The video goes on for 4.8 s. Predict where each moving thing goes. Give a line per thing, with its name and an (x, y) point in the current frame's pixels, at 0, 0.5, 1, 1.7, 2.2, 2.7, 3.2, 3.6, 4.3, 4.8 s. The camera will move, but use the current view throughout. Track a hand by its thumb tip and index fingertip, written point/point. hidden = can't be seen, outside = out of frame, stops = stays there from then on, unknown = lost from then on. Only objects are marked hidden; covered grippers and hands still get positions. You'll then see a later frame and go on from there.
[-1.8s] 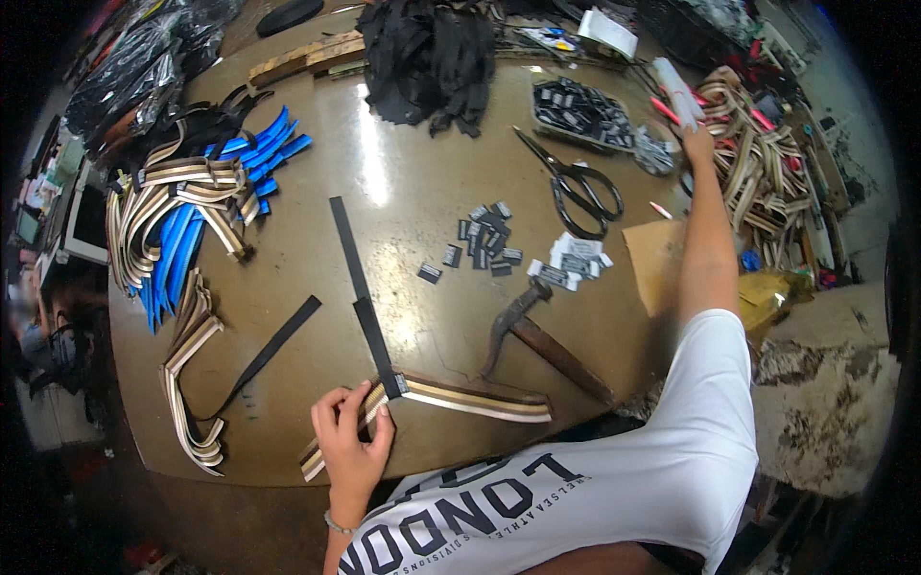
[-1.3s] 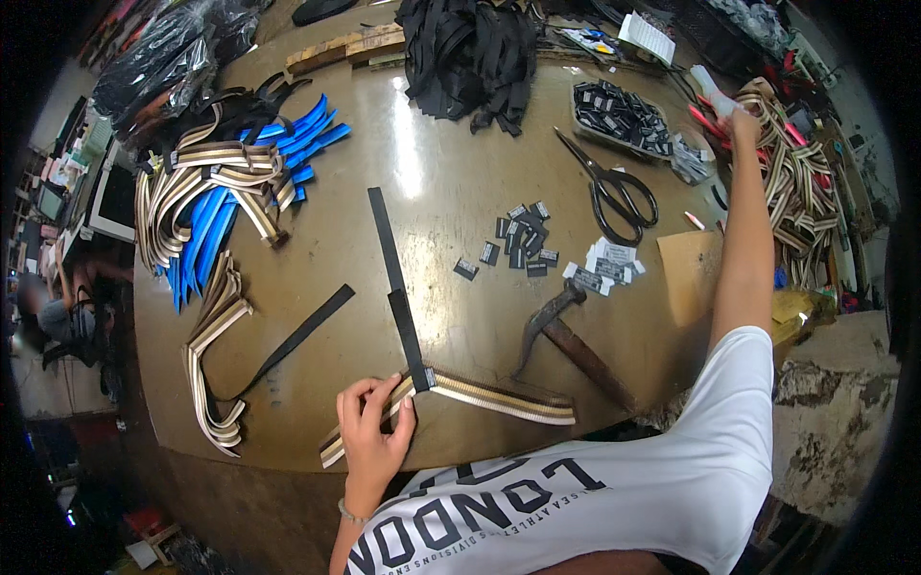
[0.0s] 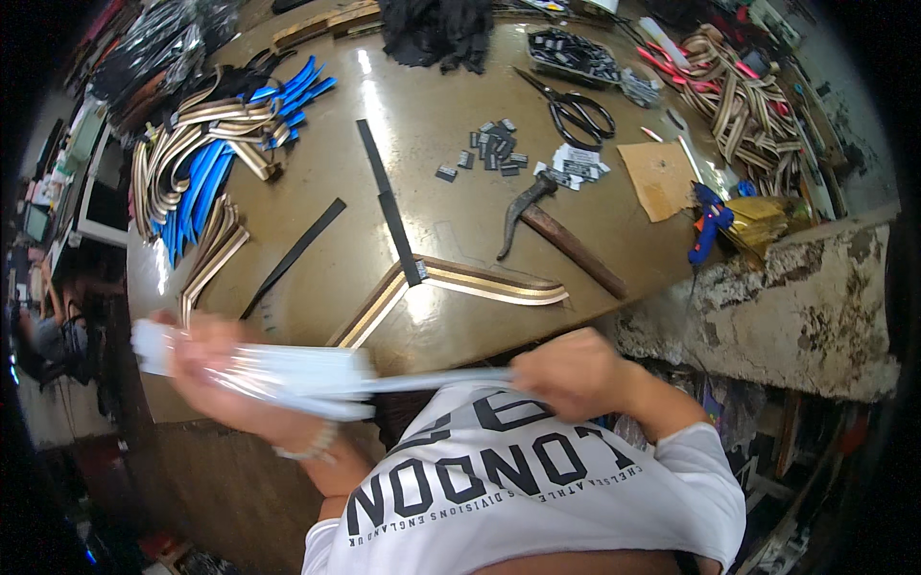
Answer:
bundle of white glue sticks: (256, 371) (218, 388) (279, 361) (336, 368) (418, 298) (656, 116) stops
single translucent glue stick: (432, 379) (647, 251) (600, 245) (615, 241) (647, 200) (667, 172) (750, 270) (743, 296) (762, 267) (751, 268)
striped V-shaped strap with black strip: (413, 270) (413, 270) (413, 270) (413, 270) (413, 270) (413, 270) (413, 270) (413, 270) (412, 274) (334, 261)
left hand: (178, 358)/(169, 322) (155, 369)/(150, 344) (217, 334)/(214, 297) (282, 327)/(296, 310) (317, 367)/(358, 259) (431, 350)/(453, 322) (440, 354)/(460, 340) (427, 354)/(448, 343) (409, 303)/(393, 274) (357, 284)/(372, 286)
right hand: (520, 386)/(518, 368) (705, 247)/(698, 237) (614, 235)/(623, 234) (623, 252)/(631, 244) (447, 356)/(440, 298) (675, 114)/(671, 126) (709, 227)/(694, 233) (731, 232)/(736, 233) (735, 212)/(736, 210) (631, 261)/(623, 259)

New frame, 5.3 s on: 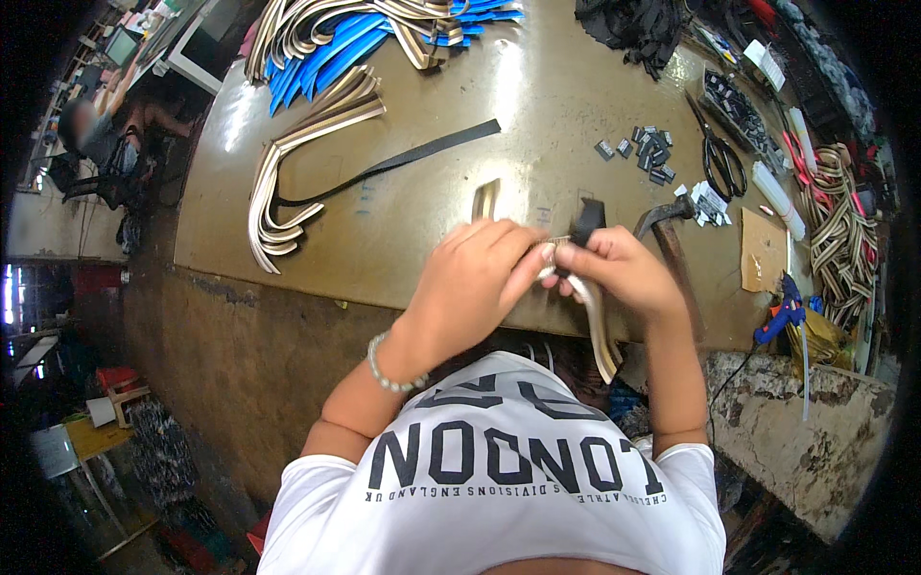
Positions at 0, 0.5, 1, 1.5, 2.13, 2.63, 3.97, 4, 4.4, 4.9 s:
single translucent glue stick: (804, 365) (804, 365) (804, 365) (804, 365) (836, 335) (746, 210) (802, 366) stops
blue hot glue gun: (787, 310) (787, 310) (787, 310) (787, 310) (795, 298) (625, 220) (782, 297) stops
striped V-shaped strap with black strip: (555, 253) (533, 250) (544, 241) (539, 243) (544, 220) stops
white printed label: hidden hidden hidden hidden hidden hidden hidden hidden (722, 208) (572, 244)
left hand: (541, 250)/(536, 229) (519, 247)/(518, 235) (526, 260)/(539, 235) (522, 273)/(543, 243) (527, 239)/(535, 225) (527, 239)/(530, 228) (523, 238)/(527, 227) (522, 238)/(527, 227) (520, 232)/(525, 220) (562, 256)/(558, 255)
right hand: (559, 244)/(540, 261) (547, 250)/(536, 215) (559, 285)/(541, 258) (719, 329)/(720, 342) (786, 286)/(794, 301) (619, 238)/(639, 211) (750, 272)/(751, 275) (740, 257)/(742, 257) (729, 217)/(726, 210) (578, 266)/(575, 245)

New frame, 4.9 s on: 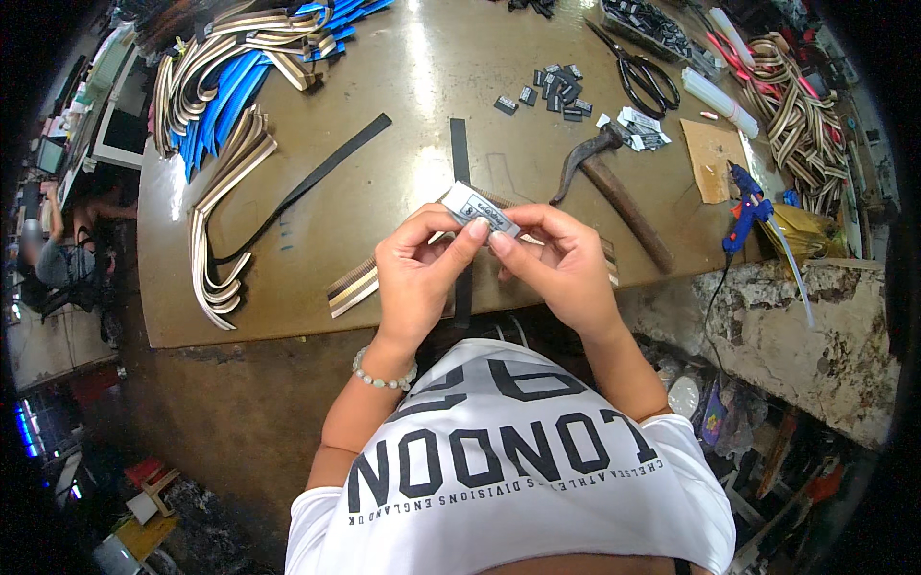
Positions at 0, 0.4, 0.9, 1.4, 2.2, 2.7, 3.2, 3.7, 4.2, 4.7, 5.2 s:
white printed label: (486, 216) (494, 225) (489, 208) (498, 186) (481, 251) (465, 230) (455, 210) (457, 205) (452, 210) (448, 209) (444, 207)
white printed label: (465, 204) (454, 236) (425, 226) (396, 233) (419, 259) (413, 249) (412, 225) (415, 219) (420, 220) (430, 202) (388, 208)
left hand: (479, 231)/(475, 231) (438, 229)/(429, 227) (413, 224)/(452, 225) (435, 221)/(443, 201) (467, 256)/(462, 238) (451, 237)/(441, 234) (443, 216)/(434, 214) (446, 215)/(441, 205) (448, 216)/(446, 207) (462, 214)/(454, 190) (437, 205)/(442, 182)
right hand: (498, 236)/(491, 215) (535, 219)/(514, 221) (512, 227)/(508, 203) (512, 218)/(510, 200) (496, 257)/(490, 244) (476, 228)/(480, 229) (458, 203)/(481, 204) (478, 275)/(487, 253) (482, 183)/(464, 173) (466, 156)/(463, 145) (610, 194)/(629, 183)

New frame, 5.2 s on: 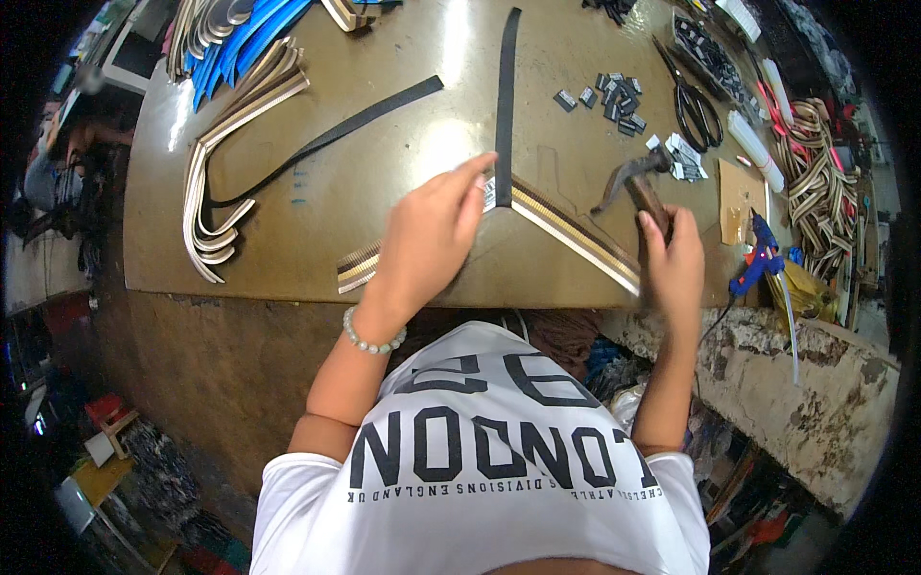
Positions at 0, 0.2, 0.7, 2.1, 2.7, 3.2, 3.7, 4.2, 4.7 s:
hammer with wooden handle: (652, 213) (625, 222) (547, 230) (684, 244) stops
black webbing strip: (328, 137) (328, 137) (328, 137) (328, 137) (328, 137) (321, 141) (315, 149) (321, 164) (481, 148)
white printed label: (422, 178) (403, 178) (421, 188) outside (309, 117) (428, 60) (426, 64) (428, 127) (432, 228)
left hand: (477, 187)/(486, 163) (437, 197)/(446, 180) (466, 215)/(451, 194) outside (363, 138)/(347, 114) (453, 94)/(439, 86) (448, 86)/(433, 87) (476, 127)/(446, 137) (478, 227)/(477, 222)
right hand: (645, 214)/(662, 207) (593, 210)/(599, 206) (547, 245)/(567, 247) (581, 300)/(587, 287) (572, 308)/(581, 293) (583, 301)/(591, 303) (583, 302)/(594, 299) (582, 352)/(570, 328) (533, 194)/(477, 192)

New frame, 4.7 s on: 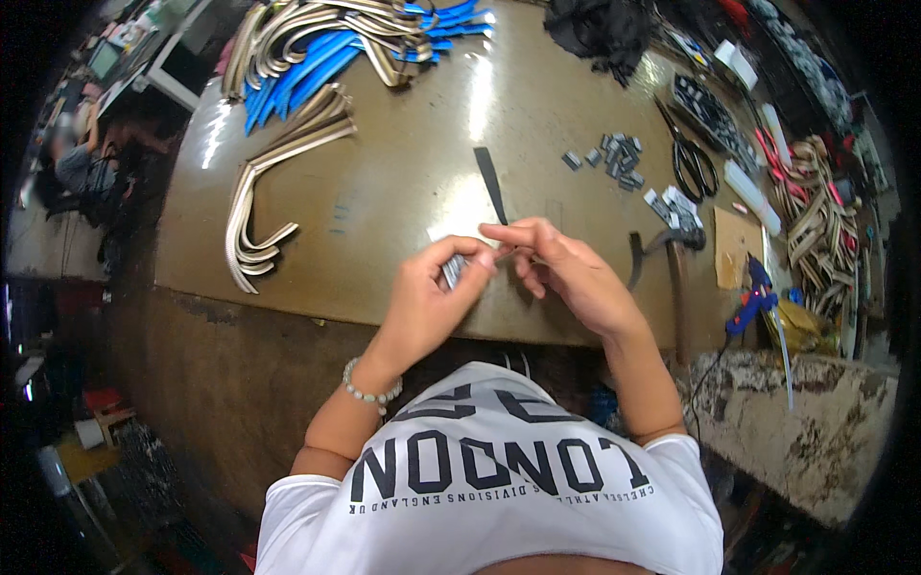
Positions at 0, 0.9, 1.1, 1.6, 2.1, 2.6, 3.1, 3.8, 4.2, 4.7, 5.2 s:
single translucent glue stick: (786, 359) (786, 359) (786, 359) (786, 359) (804, 344) (711, 212) (690, 154) (787, 329) stops
blue hot glue gun: (757, 296) (757, 296) (757, 296) (757, 296) (769, 284) (597, 219) (586, 187) (757, 265) stops
black webbing strip: (497, 198) (488, 191) (532, 231) (524, 201) stops
striped V-shaped strap: hidden hidden hidden hidden hidden hidden hidden (246, 175) (253, 144) (558, 206) (524, 213)
white printed label: (452, 264) (461, 274) (475, 286) (467, 282) (472, 284) (473, 289) (472, 293) (275, 208) (184, 169) (421, 149) (448, 181)
left hand: (491, 266)/(490, 262) (506, 307)/(499, 301) (505, 319)/(493, 320) (505, 313)/(506, 283) (501, 313)/(509, 281) (505, 317)/(513, 282) (506, 319)/(514, 282) (244, 179)/(226, 186) (250, 157)/(237, 166) (512, 212)/(489, 201) (497, 218)/(477, 217)
right hand: (537, 238)/(492, 236) (512, 268)/(511, 269) (530, 181)/(528, 174) (614, 131)/(640, 110) (761, 270)/(769, 278) (591, 240)/(609, 195) (583, 206)/(598, 165) (739, 291)/(747, 315) (717, 247)/(722, 225) (552, 218)/(557, 189) (535, 223)/(541, 205)

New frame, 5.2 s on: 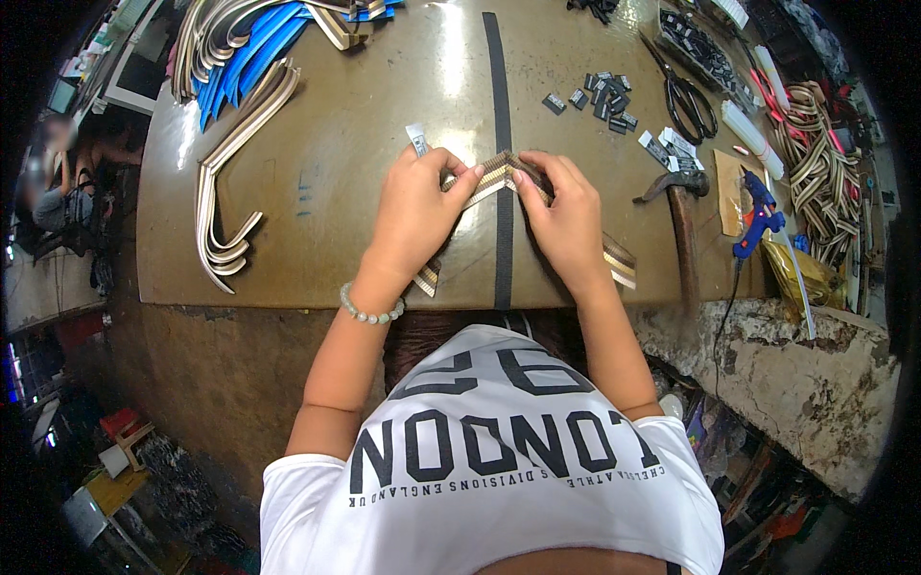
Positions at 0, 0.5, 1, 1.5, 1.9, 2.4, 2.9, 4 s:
single translucent glue stick: (800, 283) (800, 283) (836, 265) (724, 135) (715, 144) (817, 296) (798, 307) (798, 307)
blue hot glue gun: (760, 216) (760, 216) (776, 185) (579, 147) (575, 158) (764, 205) (760, 239) (760, 239)
white printed label: (417, 141) (426, 146) (436, 152) (437, 156) (439, 156) (393, 173) (406, 217) (426, 159)
left hand: (476, 174)/(455, 175) (487, 192)/(492, 172) (475, 190)/(477, 168) (478, 191)/(477, 168) (479, 192)/(479, 169) (455, 205)/(449, 167) (400, 248)/(424, 210) (481, 187)/(458, 197)
right hand: (519, 176)/(525, 155) (566, 198)/(597, 158) (759, 183)/(771, 186) (567, 143)/(585, 148) (564, 160)/(582, 161) (759, 196)/(746, 203) (576, 108)/(582, 97) (534, 229)/(535, 203)

